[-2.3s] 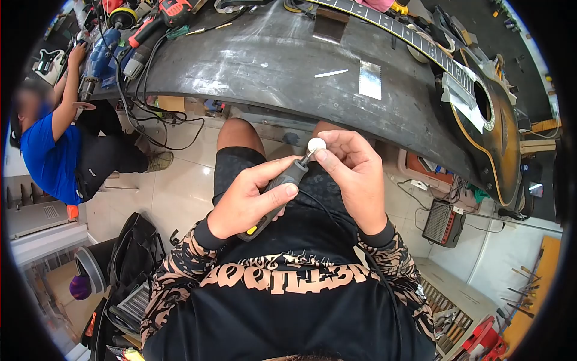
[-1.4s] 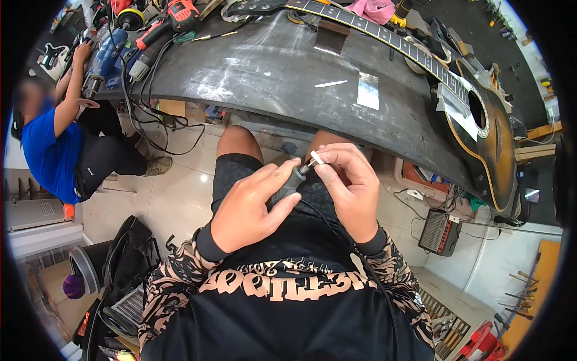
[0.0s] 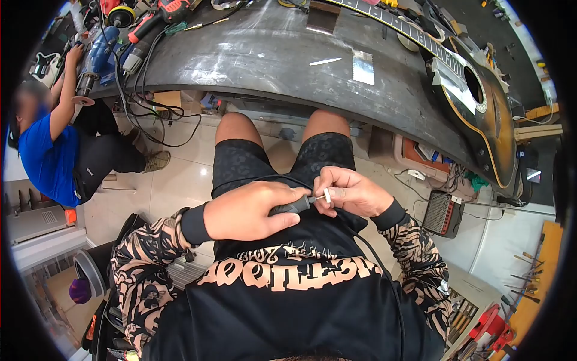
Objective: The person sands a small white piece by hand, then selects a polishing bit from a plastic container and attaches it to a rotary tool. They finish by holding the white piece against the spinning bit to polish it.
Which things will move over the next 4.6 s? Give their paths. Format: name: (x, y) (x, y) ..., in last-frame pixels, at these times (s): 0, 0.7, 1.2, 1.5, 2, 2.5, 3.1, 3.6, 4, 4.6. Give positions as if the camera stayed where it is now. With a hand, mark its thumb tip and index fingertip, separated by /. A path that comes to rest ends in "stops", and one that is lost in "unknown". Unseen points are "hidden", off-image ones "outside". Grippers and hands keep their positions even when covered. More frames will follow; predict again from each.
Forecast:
gray and yellow rotary tool: (275, 210) (263, 218) (270, 206) (260, 216) (279, 203) (282, 192) (280, 201) (269, 212) (275, 203) (270, 219)
white polishing wheel bit: (326, 195) (334, 191) (329, 189) (331, 193) (336, 192) (336, 180) (336, 187) (335, 188) (336, 187) (340, 196)
left hand: (298, 218)/(317, 189) (297, 208)/(315, 201) (290, 209)/(307, 177) (296, 211)/(311, 202) (303, 215)/(316, 195) (299, 202)/(321, 170) (304, 210)/(321, 188) (300, 210)/(314, 196) (303, 210)/(318, 191) (305, 216)/(317, 206)
right hand: (330, 190)/(323, 195) (341, 183)/(328, 189) (333, 183)/(323, 184) (334, 185)/(320, 186) (339, 182)/(332, 187) (340, 170)/(327, 173) (339, 177)/(331, 182) (338, 180)/(317, 182) (338, 179)/(325, 187) (344, 185)/(322, 189)

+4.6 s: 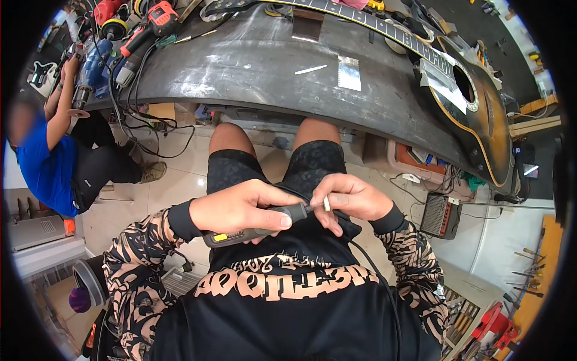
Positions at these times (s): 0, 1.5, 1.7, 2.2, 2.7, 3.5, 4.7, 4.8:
gray and yellow rotary tool: (257, 228) (270, 221) (277, 220) (260, 229) (270, 209) (266, 214) (254, 223) (253, 224)
white polishing wheel bit: (325, 204) (330, 205) (333, 201) (334, 203) (327, 190) (329, 194) (323, 195) (321, 199)
left hand: (290, 225)/(303, 214) (296, 231)/(311, 212) (294, 228)/(310, 191) (296, 223)/(314, 207) (289, 207)/(309, 177) (293, 217)/(310, 194) (289, 215)/(304, 209) (288, 216)/(303, 211)
right hand: (329, 193)/(308, 198) (333, 195)/(321, 204) (337, 191)/(323, 198) (334, 191)/(320, 198) (335, 178)/(321, 187) (334, 184)/(320, 193) (326, 187)/(315, 194) (325, 190)/(315, 197)

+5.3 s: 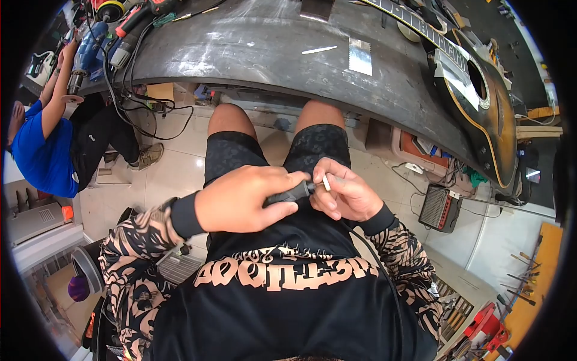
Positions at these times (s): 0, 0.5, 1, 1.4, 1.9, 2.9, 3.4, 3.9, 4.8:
gray and yellow rotary tool: (272, 198) (272, 196) (278, 193) (262, 206) (261, 208) (267, 191) (276, 185) (278, 186) (243, 167)
white polishing wheel bit: (325, 182) (331, 181) (329, 179) (329, 183) (329, 183) (322, 170) (319, 163) (320, 165) (235, 111)
left hand: (289, 202)/(308, 175) (291, 199)/(314, 165) (293, 202)/(314, 171) (297, 206)/(312, 190) (295, 203)/(308, 191) (291, 197)/(304, 171) (287, 194)/(298, 162) (288, 192)/(301, 159) (248, 189)/(250, 146)
right hand: (330, 173)/(318, 180) (335, 168)/(326, 177) (333, 171)/(323, 175) (334, 173)/(321, 178) (333, 173)/(322, 176) (329, 174)/(310, 156) (323, 170)/(311, 155) (320, 174)/(308, 155) (329, 63)/(325, 51)

